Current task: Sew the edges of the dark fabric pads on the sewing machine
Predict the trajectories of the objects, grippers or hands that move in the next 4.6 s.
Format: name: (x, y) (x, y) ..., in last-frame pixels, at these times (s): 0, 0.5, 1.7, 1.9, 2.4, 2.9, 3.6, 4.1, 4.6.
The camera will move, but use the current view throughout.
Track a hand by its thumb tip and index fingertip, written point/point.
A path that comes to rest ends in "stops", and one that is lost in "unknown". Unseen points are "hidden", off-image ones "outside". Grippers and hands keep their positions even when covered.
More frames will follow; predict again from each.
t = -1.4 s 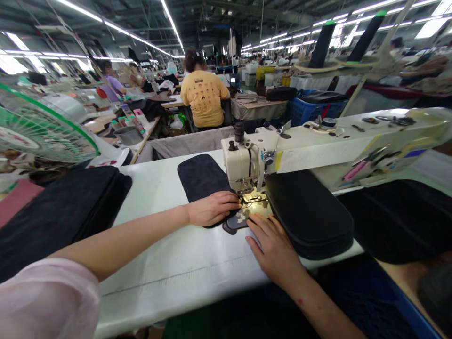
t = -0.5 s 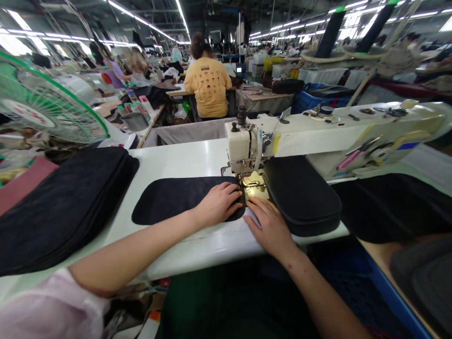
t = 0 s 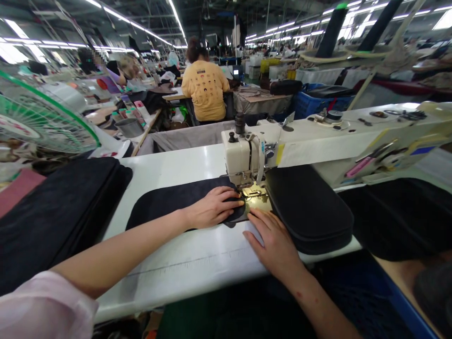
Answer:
dark sewn fabric pad: (182, 204) (180, 201) (215, 261) (224, 254) (226, 253) (231, 253) (225, 274) (219, 232) (216, 197)
left hand: (233, 211)/(244, 205) (228, 209)/(244, 208) (243, 207)/(245, 202) (245, 212)/(246, 206) (240, 223)/(246, 210) outside/(250, 337) outside (250, 261)/(258, 246) (238, 215)/(245, 207)
right hand: (248, 230)/(247, 215) (248, 230)/(246, 217) (251, 228)/(246, 218) (254, 237)/(244, 228) (255, 247)/(247, 237) (266, 323)/(263, 299) outside/(267, 338) (271, 303)/(251, 298) (247, 233)/(241, 239)

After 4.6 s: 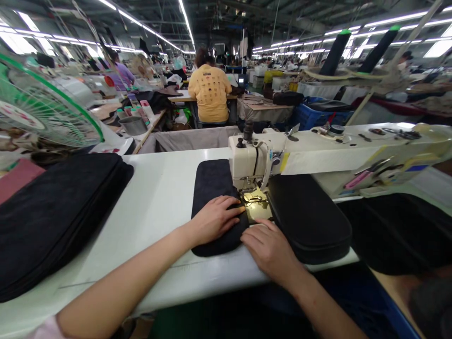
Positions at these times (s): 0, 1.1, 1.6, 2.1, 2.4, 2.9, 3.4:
dark sewn fabric pad: (218, 201) (211, 178) (191, 195) (184, 203) (182, 203) (194, 197) (198, 200)
left hand: (239, 220)/(245, 212) (225, 209)/(241, 207) (234, 214)/(244, 206) (238, 212)/(242, 203) (239, 210)/(243, 202) (237, 224)/(245, 217) (222, 249)/(230, 244)
right hand: (248, 239)/(241, 244) (247, 233)/(242, 220) (248, 236)/(246, 223) (249, 237)/(245, 224) (249, 237)/(245, 225) (256, 262)/(248, 253) (316, 236)/(318, 230)

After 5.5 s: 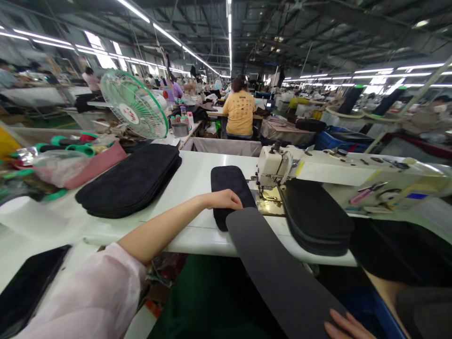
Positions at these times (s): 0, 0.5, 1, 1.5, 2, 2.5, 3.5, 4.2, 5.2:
dark sewn fabric pad: (232, 192) (234, 193) (233, 192) (223, 191) (232, 196) (232, 202) (234, 203) (224, 207) (238, 180)
gray foam insert: hidden hidden (275, 293) (280, 279) (270, 262) (254, 258) hidden hidden hidden
left hand: (242, 211)/(241, 213) (245, 215)/(242, 216) (252, 222)/(252, 223) (251, 208)/(252, 210) (256, 223)/(255, 225) (262, 226)/(260, 231) (261, 228)/(259, 233) (257, 242)/(264, 222) (252, 205)/(264, 203)

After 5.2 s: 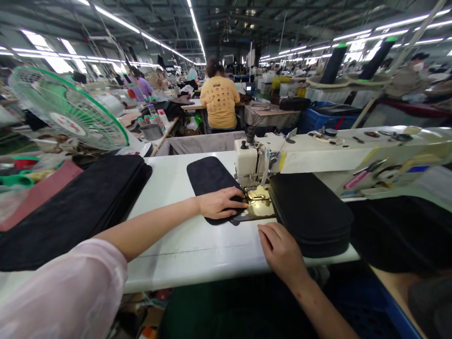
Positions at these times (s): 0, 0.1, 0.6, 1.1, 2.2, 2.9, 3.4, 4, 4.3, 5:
dark sewn fabric pad: (215, 186) (216, 185) (215, 184) (205, 190) (193, 199) (189, 215) (195, 250) (220, 258) (226, 258) (227, 257)
left hand: (236, 213)/(249, 208) (236, 212)/(249, 207) (236, 211)/(249, 209) (242, 210)/(249, 204) (239, 207)/(248, 204) (239, 208)/(248, 203) (244, 211)/(248, 203) (244, 215)/(250, 204) (246, 213)/(250, 204) (237, 207)/(235, 195)
right hand: (263, 232)/(256, 229) (263, 232)/(257, 229) (264, 232)/(257, 229) (264, 232)/(257, 228) (264, 231)/(257, 228) (263, 231)/(257, 227) (265, 232)/(258, 231) (263, 231)/(257, 230) (255, 239)/(246, 232) (244, 238)/(240, 227)

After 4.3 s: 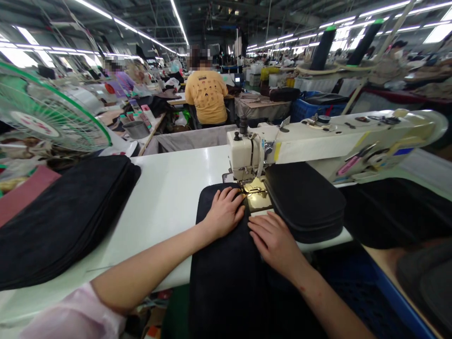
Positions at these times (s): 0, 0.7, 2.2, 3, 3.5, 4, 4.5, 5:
dark sewn fabric pad: (226, 252) (227, 251) (196, 259) (207, 236) outside (113, 199) stops
smooth black rounded panel: (305, 194) (305, 194) (305, 194) (305, 194) (305, 194) (305, 194) (302, 196) (210, 264)
left hand: (243, 206)/(246, 197) (234, 201)/(231, 189) (202, 195)/(207, 196) (171, 233)/(180, 219) (33, 185)/(36, 186) unknown
right hand: (253, 231)/(244, 225) (243, 231)/(238, 221) (217, 246)/(215, 246) (228, 226)/(232, 220) unknown

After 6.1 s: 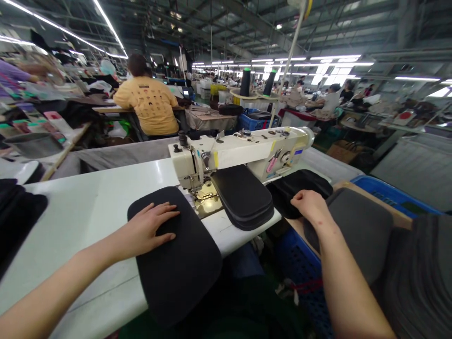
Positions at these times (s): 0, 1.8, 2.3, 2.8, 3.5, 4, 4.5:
smooth black rounded panel: (175, 252) (146, 327) hidden hidden hidden hidden hidden
thin dark fabric piece: (299, 190) (186, 281) (171, 256) (172, 250) (182, 242) (183, 245) (186, 244)
left hand: (176, 233)/(181, 214) (126, 233)/(138, 215) (155, 209)/(149, 207) (158, 211)/(153, 208) (161, 196)/(155, 198) (162, 203)/(153, 205) (163, 198)/(155, 199)
right hand: (294, 202)/(292, 205) (250, 291)/(242, 308) (218, 275)/(214, 277) (213, 285)/(218, 283) (222, 271)/(226, 273) (222, 269)/(220, 281) (226, 262)/(228, 279)

